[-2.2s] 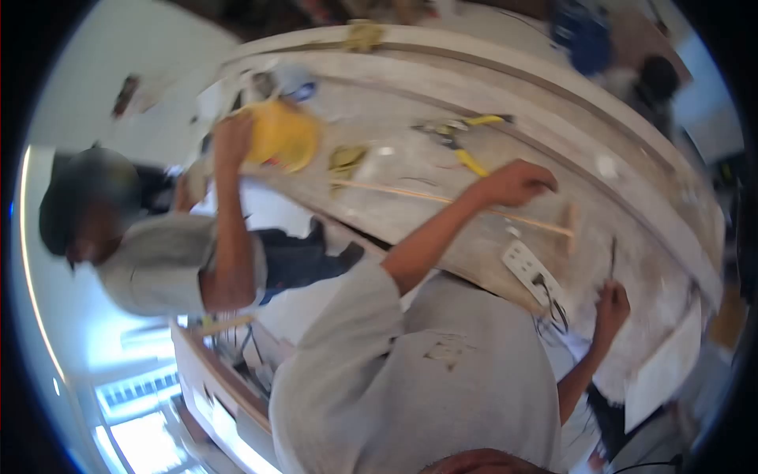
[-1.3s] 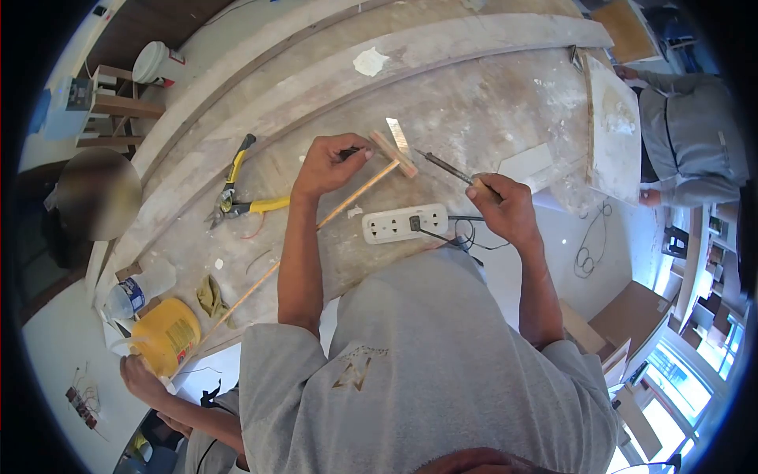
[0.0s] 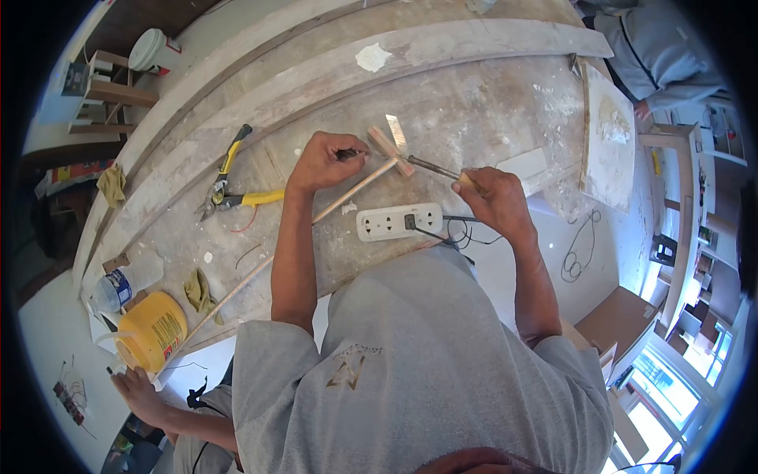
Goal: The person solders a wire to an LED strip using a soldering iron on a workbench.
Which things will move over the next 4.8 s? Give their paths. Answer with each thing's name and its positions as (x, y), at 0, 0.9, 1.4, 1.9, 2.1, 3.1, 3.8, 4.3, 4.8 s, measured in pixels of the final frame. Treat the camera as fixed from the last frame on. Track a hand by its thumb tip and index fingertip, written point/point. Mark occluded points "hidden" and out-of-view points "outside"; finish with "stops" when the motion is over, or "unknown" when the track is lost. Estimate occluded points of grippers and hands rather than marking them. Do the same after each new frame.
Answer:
soldering iron with wooden handle: (450, 175) (449, 173) (448, 171) (447, 170) (447, 169) (450, 157) (447, 147) stops
right hand: (459, 185)/(467, 172) (458, 180)/(472, 182) (459, 178)/(476, 182) (460, 176)/(476, 182) (459, 175)/(476, 179) (462, 161)/(479, 160) (461, 152)/(462, 136) (465, 155)/(459, 135) (462, 153)/(456, 133)

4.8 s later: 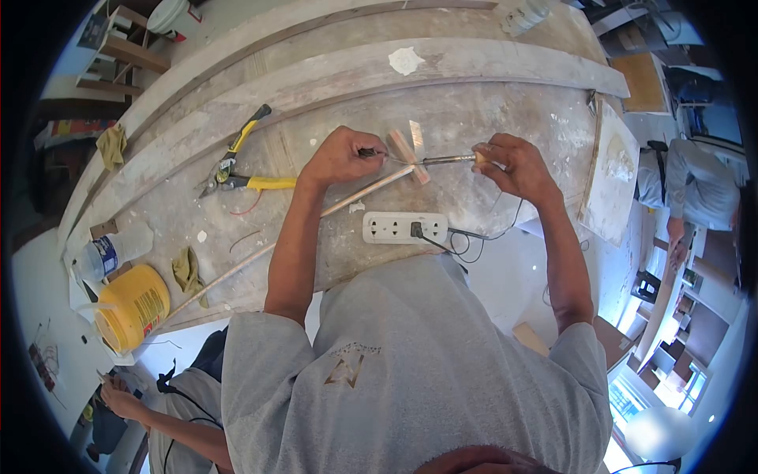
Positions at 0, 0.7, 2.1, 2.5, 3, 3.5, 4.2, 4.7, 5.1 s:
soldering iron with wooden handle: (465, 158) (463, 157) (461, 154) (467, 158) (461, 157) (478, 148) (442, 161) stops
small coil of solder wire: (367, 153) (367, 154) (366, 156) (367, 157) (365, 157) (362, 157) (334, 185) hidden hidden
long thin LED strip: (332, 210) (332, 210) (332, 210) (332, 210) (332, 210) (332, 210) (332, 210) (312, 230) (324, 215)
left hand: (379, 157)/(384, 154) (380, 159)/(382, 157) (378, 161)/(381, 158) (377, 161)/(381, 157) (376, 162)/(380, 159) (377, 160)/(377, 159) (340, 184)/(336, 173) (340, 214)/(346, 197) (355, 200)/(359, 188)
right hand: (481, 166)/(479, 147) (479, 163)/(477, 148) (478, 157)/(480, 149) (482, 162)/(482, 151) (477, 163)/(477, 152) (485, 160)/(487, 153) (434, 178)/(448, 169) (429, 186)/(446, 177) (430, 185)/(444, 177)

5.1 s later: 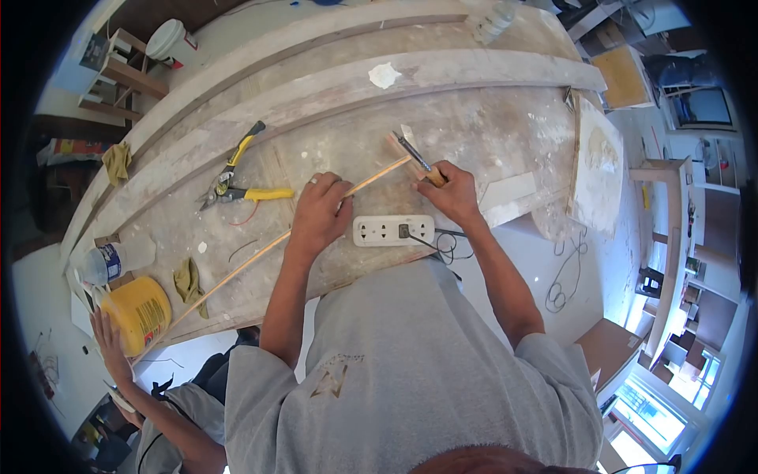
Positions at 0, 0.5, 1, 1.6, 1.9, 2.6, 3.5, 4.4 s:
soldering iron with wooden handle: (422, 162) (421, 162) (447, 161) (423, 163) (421, 164) (419, 167) (455, 159) (457, 160)
small coil of solder wire: hidden hidden hidden (343, 186) (343, 187) (346, 189) (365, 148) (366, 154)
long thin LED strip: (317, 213) (319, 213) (326, 206) (329, 203) (329, 205) (329, 207) (333, 200) (333, 200)
left hand: (346, 198)/(349, 185) (349, 195)/(352, 182) (368, 152)/(373, 130) (360, 194)/(352, 187) (362, 196)/(352, 187) (363, 197)/(352, 188) (373, 148)/(374, 145) (373, 154)/(377, 151)
right hand: (417, 183)/(430, 175) (415, 182)/(433, 177) (441, 188)/(459, 183) (419, 176)/(432, 171) (419, 177)/(431, 173) (416, 180)/(429, 177) (460, 172)/(469, 164) (471, 167)/(475, 154)

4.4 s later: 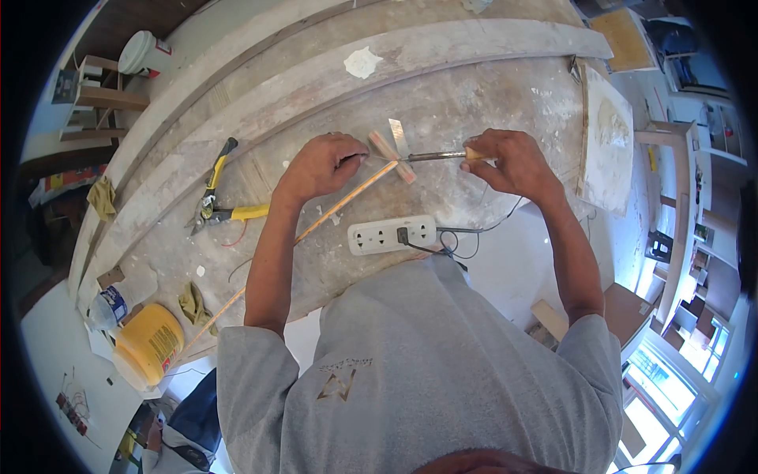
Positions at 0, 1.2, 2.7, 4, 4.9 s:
soldering iron with wooden handle: (452, 155) (450, 148) (448, 146) stops
right hand: (469, 163)/(473, 147) (469, 157)/(472, 137) (467, 153)/(470, 134) (470, 149)/(469, 128) (471, 145)/(469, 125)

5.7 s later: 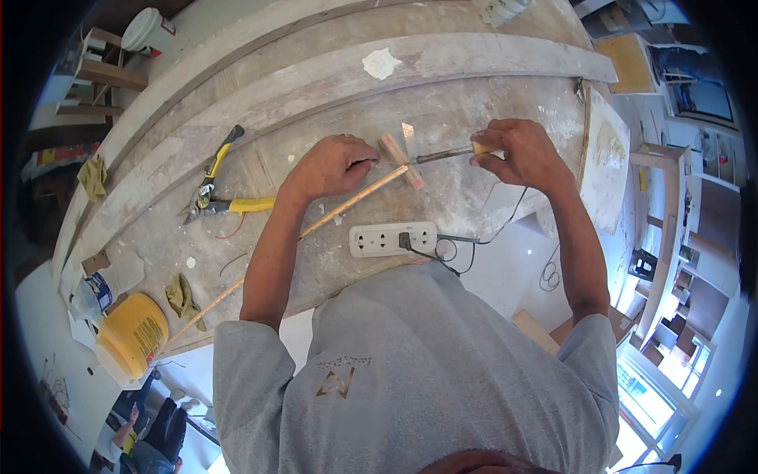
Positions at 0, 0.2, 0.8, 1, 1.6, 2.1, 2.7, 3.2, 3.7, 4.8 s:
soldering iron with wooden handle: (459, 152) (460, 151) (460, 151) (460, 151) (459, 151) (458, 151) (463, 165) (453, 172) (429, 155) (417, 170)
small coil of solder wire: (360, 162) (360, 162) (360, 162) (360, 162) (360, 163) (360, 163) (359, 176) stops

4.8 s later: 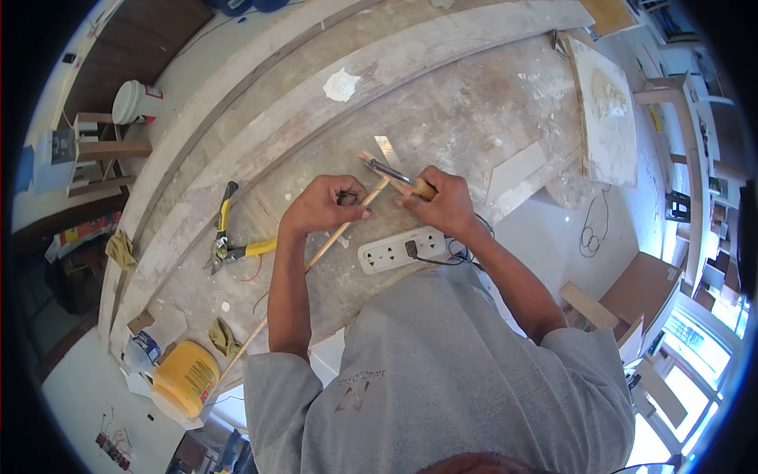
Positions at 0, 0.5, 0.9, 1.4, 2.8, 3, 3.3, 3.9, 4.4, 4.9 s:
soldering iron with wooden handle: (403, 179) (414, 174) (457, 167) (444, 165) (439, 161) stops
small coil of solder wire: (346, 198) (331, 183) (341, 177) stops
left hand: (367, 213)/(363, 202) (355, 188)/(354, 186) (354, 176)/(353, 176) stops
right hand: (400, 198)/(422, 188) (406, 202)/(431, 187) (468, 173)/(476, 160) (457, 169)/(469, 157) (451, 164)/(464, 152) (451, 164)/(463, 152) (451, 164)/(462, 150) (452, 162)/(465, 151) (452, 159)/(464, 149) (450, 160)/(467, 155)

